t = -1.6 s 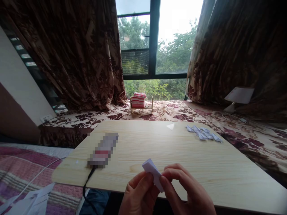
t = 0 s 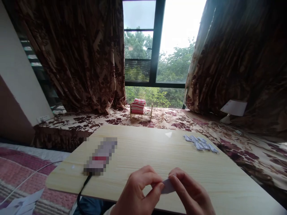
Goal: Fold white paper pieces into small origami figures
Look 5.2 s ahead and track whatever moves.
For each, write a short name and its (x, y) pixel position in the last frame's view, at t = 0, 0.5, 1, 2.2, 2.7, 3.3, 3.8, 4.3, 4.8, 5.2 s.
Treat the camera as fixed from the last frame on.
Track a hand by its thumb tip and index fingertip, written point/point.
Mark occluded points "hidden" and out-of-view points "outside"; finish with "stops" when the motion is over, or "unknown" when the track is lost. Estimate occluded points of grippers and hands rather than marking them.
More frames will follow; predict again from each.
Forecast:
small white paper sheet: (167, 186) (158, 197) (148, 210) hidden (154, 170) (152, 170) (152, 189) (155, 184) stops

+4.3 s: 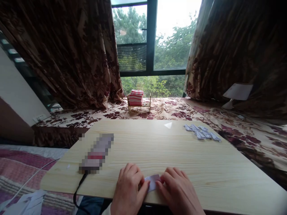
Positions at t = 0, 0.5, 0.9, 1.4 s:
left hand: (145, 179)/(144, 188) (148, 191)/(155, 181) (148, 201)/(154, 182) (145, 195)/(152, 181)
right hand: (161, 178)/(162, 186) (159, 183)/(152, 182) (158, 195)/(151, 183) (161, 196)/(152, 179)

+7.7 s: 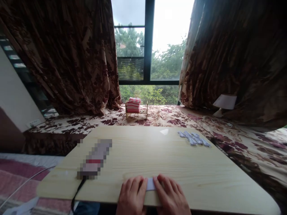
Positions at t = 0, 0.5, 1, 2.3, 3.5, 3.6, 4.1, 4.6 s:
right hand: (159, 197)/(153, 181) (162, 198)/(150, 181) (165, 203)/(154, 185) unknown

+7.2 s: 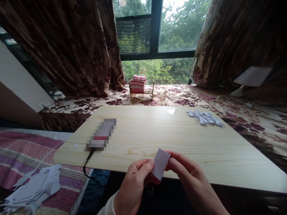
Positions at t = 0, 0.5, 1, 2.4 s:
left hand: (157, 159)/(164, 166) (157, 161)/(163, 170) (159, 162)/(161, 177) (152, 159)/(159, 168)
right hand: (168, 158)/(160, 153) (168, 158)/(161, 150) (166, 159)/(162, 147) (167, 162)/(164, 152)

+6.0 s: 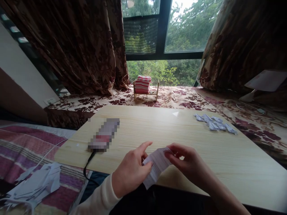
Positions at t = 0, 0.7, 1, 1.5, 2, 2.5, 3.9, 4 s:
small white paper sheet: (156, 166) (158, 169) (158, 169) (156, 168) (152, 168) (149, 166) (160, 182) (161, 183)
left hand: (153, 162)/(153, 143) (152, 174)/(159, 171) (148, 171)/(157, 167) (154, 186)/(160, 183) (155, 182)/(161, 173) (156, 183)/(162, 173) (154, 191)/(159, 177) (155, 189)/(160, 177)
right hand: (165, 153)/(164, 158) (165, 159)/(163, 158) (166, 157)/(165, 163) (166, 159)/(166, 165) (167, 166)/(161, 163) (165, 173)/(158, 169) (170, 176)/(163, 172) (170, 176)/(164, 172)

